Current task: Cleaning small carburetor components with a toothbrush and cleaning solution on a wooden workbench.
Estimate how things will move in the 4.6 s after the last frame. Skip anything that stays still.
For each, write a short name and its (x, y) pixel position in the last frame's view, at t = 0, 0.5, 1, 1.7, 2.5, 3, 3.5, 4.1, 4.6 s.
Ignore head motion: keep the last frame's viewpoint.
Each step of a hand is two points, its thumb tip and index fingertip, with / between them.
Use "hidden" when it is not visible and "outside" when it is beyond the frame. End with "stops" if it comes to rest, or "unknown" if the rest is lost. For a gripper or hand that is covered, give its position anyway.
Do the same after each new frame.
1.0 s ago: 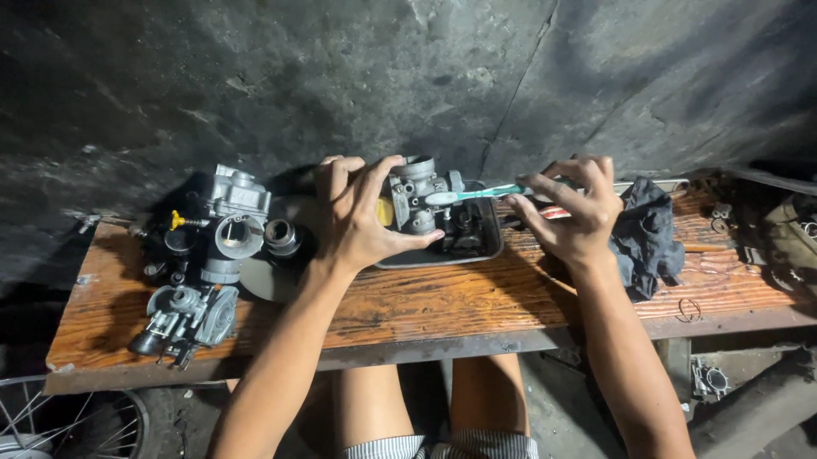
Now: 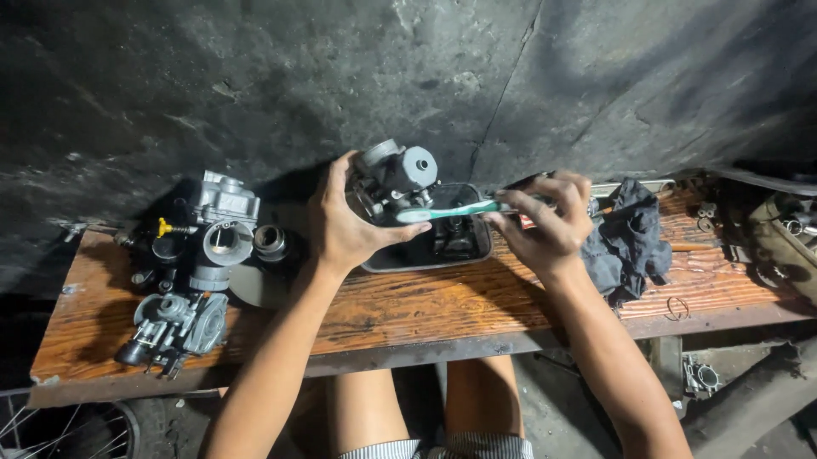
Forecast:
green and white toothbrush: (457, 210) (470, 195) (464, 193) (465, 190) (484, 176) (480, 179) (477, 178) (486, 173) (503, 162)
grey carburetor body with yellow floats: (393, 182) (378, 189) (390, 195) (383, 189) (396, 205) (403, 207) (389, 209) (400, 219) (400, 218)
left hand: (418, 224)/(360, 154) (423, 218)/(378, 157) (425, 242)/(391, 160) (425, 230)/(380, 149) (408, 241)/(391, 180) (414, 247)/(400, 170) (396, 244)/(375, 176) (407, 238)/(392, 181) (438, 252)/(457, 212)
right hand: (491, 211)/(502, 197) (495, 198)/(508, 183) (489, 194)/(502, 182) (487, 191)/(500, 178) (504, 180)/(517, 168) (499, 183)/(512, 169) (496, 182)/(510, 171) (507, 179)/(523, 167) (529, 169)/(550, 157)

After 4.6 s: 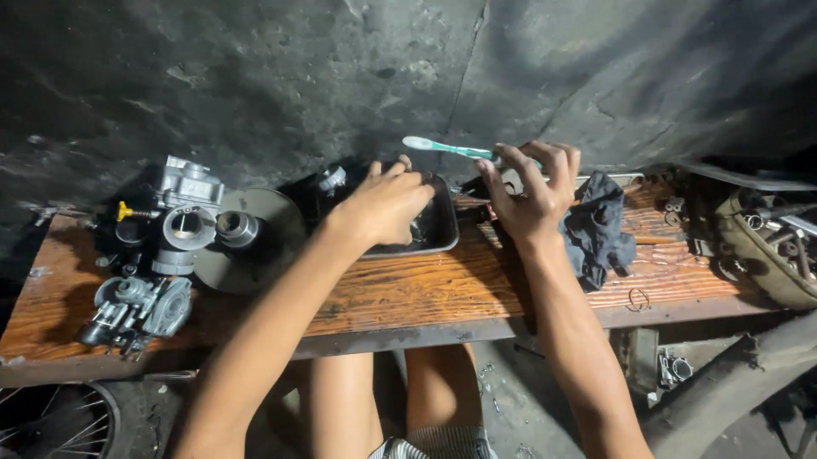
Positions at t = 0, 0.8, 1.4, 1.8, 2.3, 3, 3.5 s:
green and white toothbrush: (457, 150) (474, 129) (432, 192) (458, 168) (431, 170) stops
small metal carburetor float bowl: (414, 210) (411, 194) (377, 165) (391, 180) (389, 180) stops
left hand: (403, 239)/(424, 201) (390, 230)/(404, 170) (377, 198)/(371, 128) (385, 212)/(384, 143) (378, 211)/(375, 135) (370, 208)/(376, 136) (370, 206)/(372, 149)
right hand: (483, 158)/(501, 146) (500, 139)/(518, 132) (454, 182)/(467, 175) (479, 166)/(489, 151) (454, 170)/(467, 156) (453, 164)/(465, 152) (453, 167)/(472, 156)

